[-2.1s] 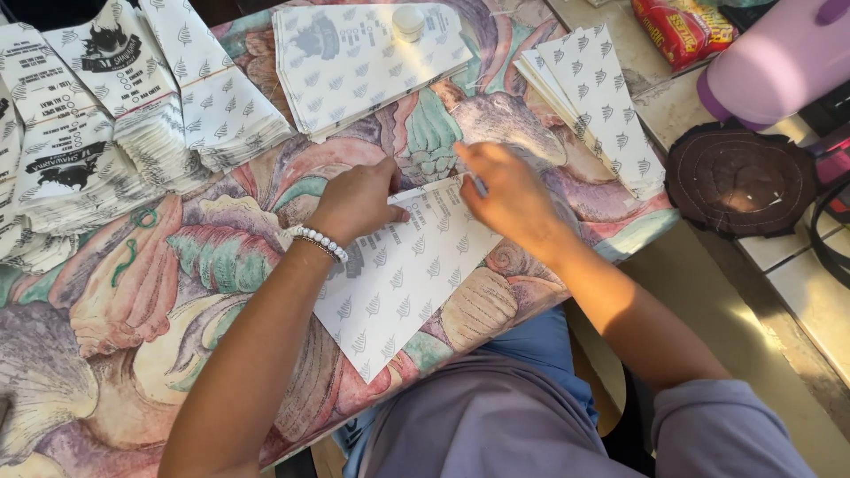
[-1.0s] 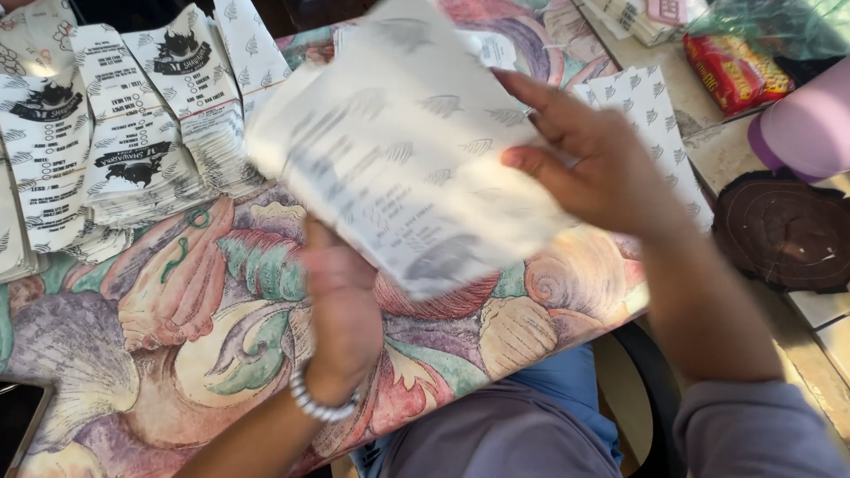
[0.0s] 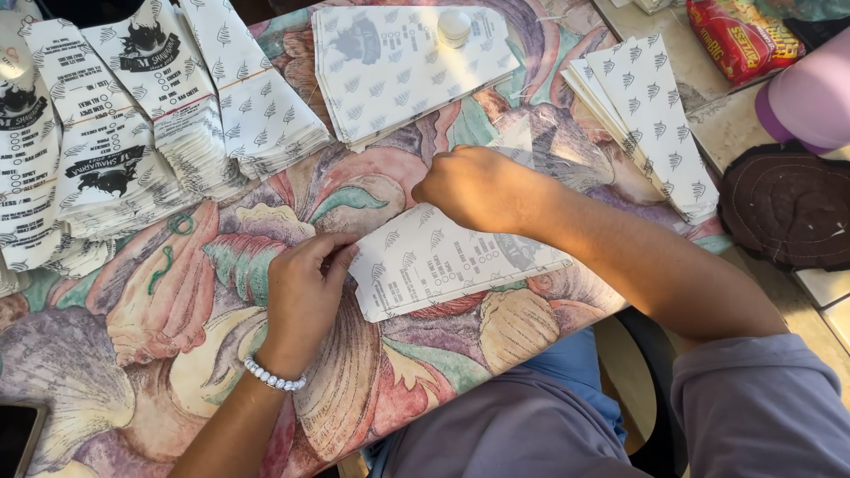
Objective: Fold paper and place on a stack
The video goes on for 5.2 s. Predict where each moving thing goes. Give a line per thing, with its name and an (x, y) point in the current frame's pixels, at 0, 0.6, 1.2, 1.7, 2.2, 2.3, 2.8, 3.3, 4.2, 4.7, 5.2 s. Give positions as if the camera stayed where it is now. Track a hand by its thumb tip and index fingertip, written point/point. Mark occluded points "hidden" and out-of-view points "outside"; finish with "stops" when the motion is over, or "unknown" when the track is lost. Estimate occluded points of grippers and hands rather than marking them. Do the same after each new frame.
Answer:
white printed wrapper paper: (452, 255) (445, 219) (465, 229) (483, 226) (471, 226) (471, 227) (469, 228) (474, 230) (477, 227) (471, 229) (452, 238)
left hand: (352, 244)/(355, 236) (352, 244)/(352, 240) (367, 252)/(373, 248) (378, 292)/(388, 284) (383, 293)/(389, 286) (383, 296)/(390, 286) (385, 296)/(388, 286) (382, 299)/(383, 294) (374, 307)/(397, 284) (378, 312)/(396, 290) (383, 314)/(387, 296)
right hand: (446, 190)/(451, 209) (446, 250)/(434, 228) (460, 294)/(459, 284) (458, 305)/(456, 283) (437, 280)/(432, 279) (439, 277)/(434, 277) (482, 266)/(478, 263) (529, 252)/(509, 249) (535, 248)/(522, 246) (508, 251)/(490, 240) (477, 232)/(448, 219)

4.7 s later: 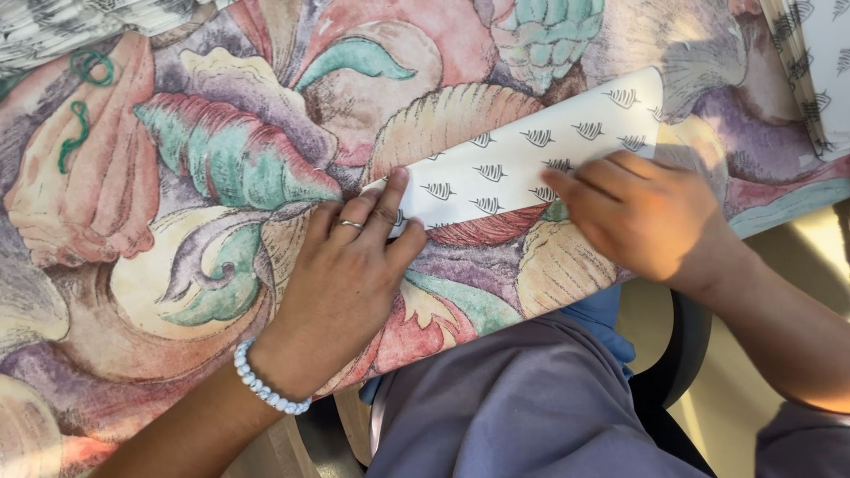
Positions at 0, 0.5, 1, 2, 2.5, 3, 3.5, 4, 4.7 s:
white printed wrapper paper: (525, 159) (497, 169) (491, 160) (510, 143) (525, 138) (520, 138) (524, 151) outside (825, 40)
left hand: (385, 257)/(411, 232) (392, 262)/(399, 240) (407, 271)/(445, 208) (422, 213)/(455, 175) (440, 229)/(472, 183) (426, 217)/(462, 180) (495, 147)/(495, 102) outside outside
right hand: (566, 194)/(547, 176) (528, 161)/(488, 136) (570, 142)/(590, 117) (593, 172)/(580, 171) (501, 171)/(485, 124) (678, 60)/(710, 104) (667, 165)/(704, 114) outside outside

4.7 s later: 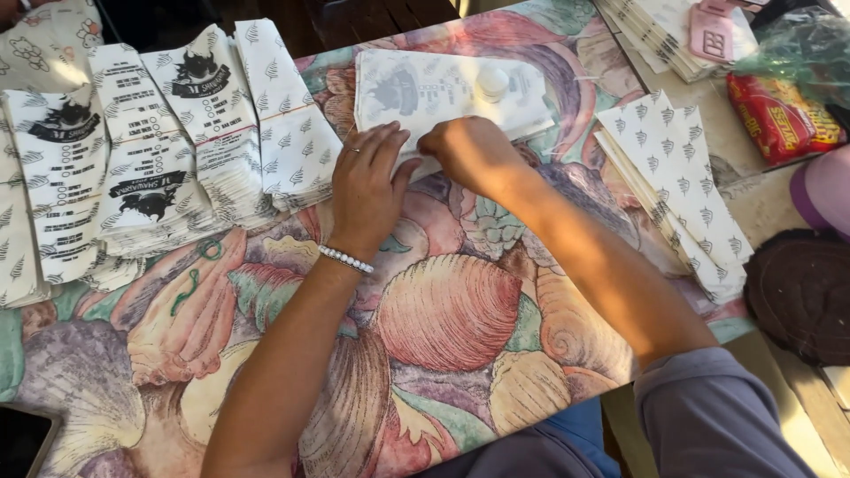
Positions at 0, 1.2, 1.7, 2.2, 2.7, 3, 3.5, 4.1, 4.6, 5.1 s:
white printed wrapper paper: (445, 93) (474, 113) (471, 111) (466, 117) (471, 90) (453, 142) (359, 234) (394, 280) (398, 319) (402, 278)
left hand: (421, 156)/(409, 131) (399, 165)/(401, 164) (384, 158)/(401, 153) (397, 162)/(410, 152) (397, 101)/(353, 86) (405, 101)/(392, 116) (290, 183)/(293, 158) (290, 217)/(287, 218) (276, 223)/(277, 198) (279, 228)/(284, 218)
right hand: (433, 149)/(421, 153) (442, 120)/(446, 91) (435, 139)/(448, 101) (431, 155)/(436, 112) (461, 114)/(465, 91) (477, 99)/(497, 62) (471, 133)/(478, 55) (480, 171)/(492, 115) (480, 177)/(506, 101) (475, 178)/(502, 109)

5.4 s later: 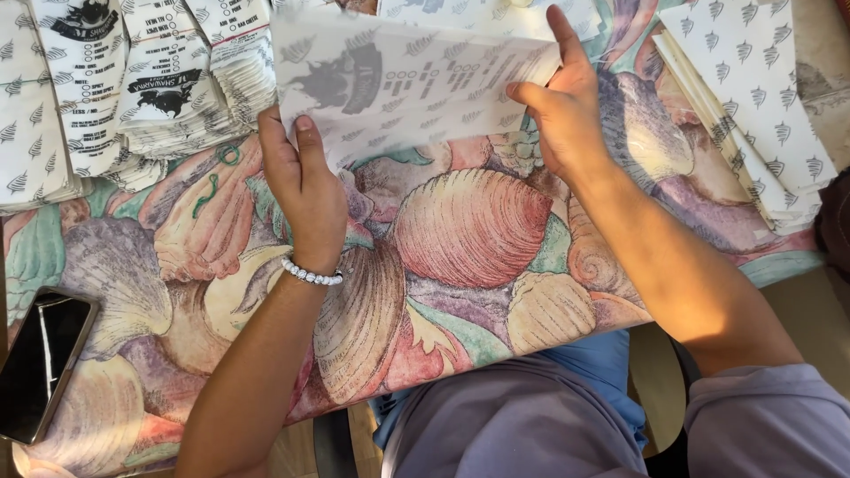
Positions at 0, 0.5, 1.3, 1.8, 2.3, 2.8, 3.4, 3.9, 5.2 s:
white printed wrapper paper: (405, 86) (403, 99) (389, 109) (395, 193) (454, 272) (453, 267) (457, 268) (459, 265) (474, 270)
left hand: (300, 119)/(300, 99) (304, 120)/(309, 110) (314, 132)/(308, 114) (336, 225)/(347, 229) (369, 215)/(372, 192) (370, 202)/(376, 203) (364, 211)/(377, 206) (380, 215)/(368, 224) (395, 233)/(407, 188)
right hand: (507, 90)/(553, 10) (492, 107)/(522, 34) (456, 55)/(459, 33) (456, 101)/(462, 101) (440, 197)/(437, 191) (443, 195)/(443, 193) (458, 207)/(432, 201) (464, 198)/(404, 198) (561, 183)/(491, 180)

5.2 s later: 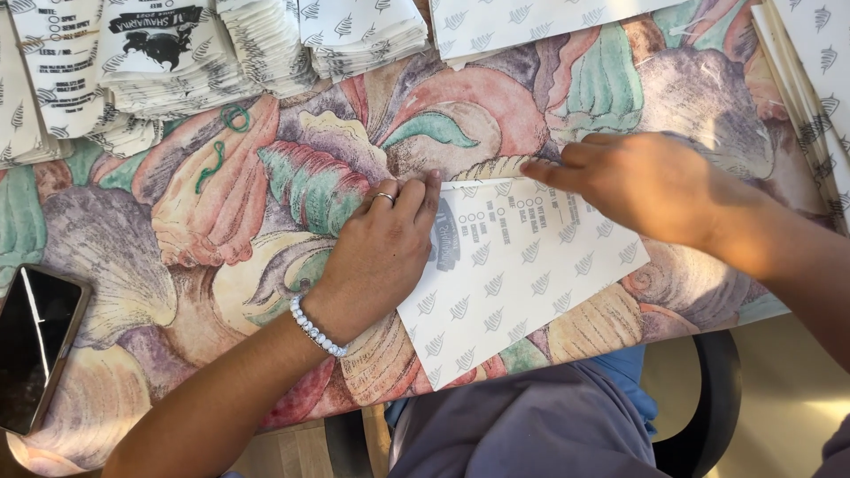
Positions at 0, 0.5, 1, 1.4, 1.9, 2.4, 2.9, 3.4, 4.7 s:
left hand: (419, 218)/(437, 167) (425, 225)/(450, 174) (428, 223)/(457, 177) (425, 221)/(465, 173) (432, 220)/(483, 166) (427, 219)/(485, 173) (433, 223)/(483, 173) (434, 220)/(465, 177) (424, 215)/(458, 186)
right hand: (612, 170)/(530, 161) (604, 181)/(514, 177) (597, 182)/(510, 175) (590, 182)/(561, 170) (622, 173)/(561, 158) (617, 183)/(553, 166) (617, 189)/(600, 171) (531, 194)/(525, 183) (592, 199)/(575, 193)

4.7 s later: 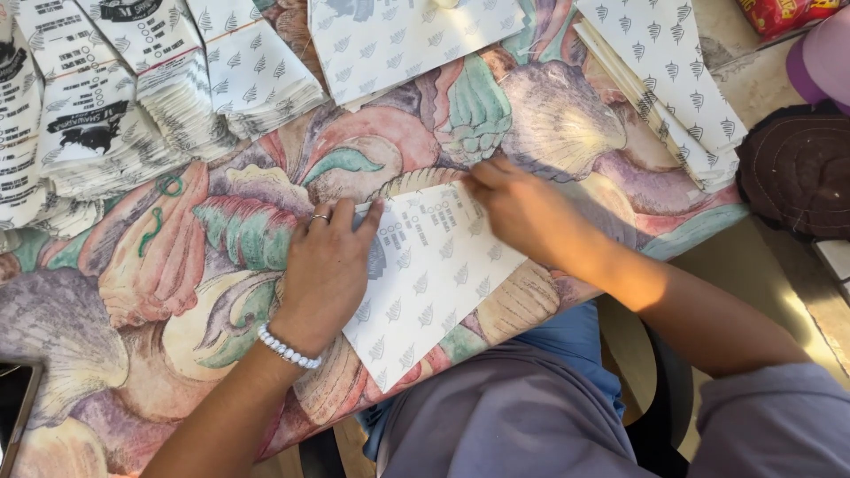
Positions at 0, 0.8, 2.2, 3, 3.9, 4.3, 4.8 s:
white printed wrapper paper: (418, 272) (431, 125) (466, 234) (460, 224) (497, 212) (493, 218) (486, 215)
left hand: (351, 238)/(377, 209) (372, 142)/(344, 162) (358, 229)/(364, 220) (352, 237)/(356, 222) (398, 292)/(408, 287) (390, 296)/(399, 294) (385, 292)/(394, 292)
right hand: (485, 195)/(475, 195) (550, 131)/(547, 20) (440, 178)/(408, 169) (429, 182)/(393, 148) (442, 309)/(433, 292) (430, 280)/(426, 274) (409, 285)/(411, 271)

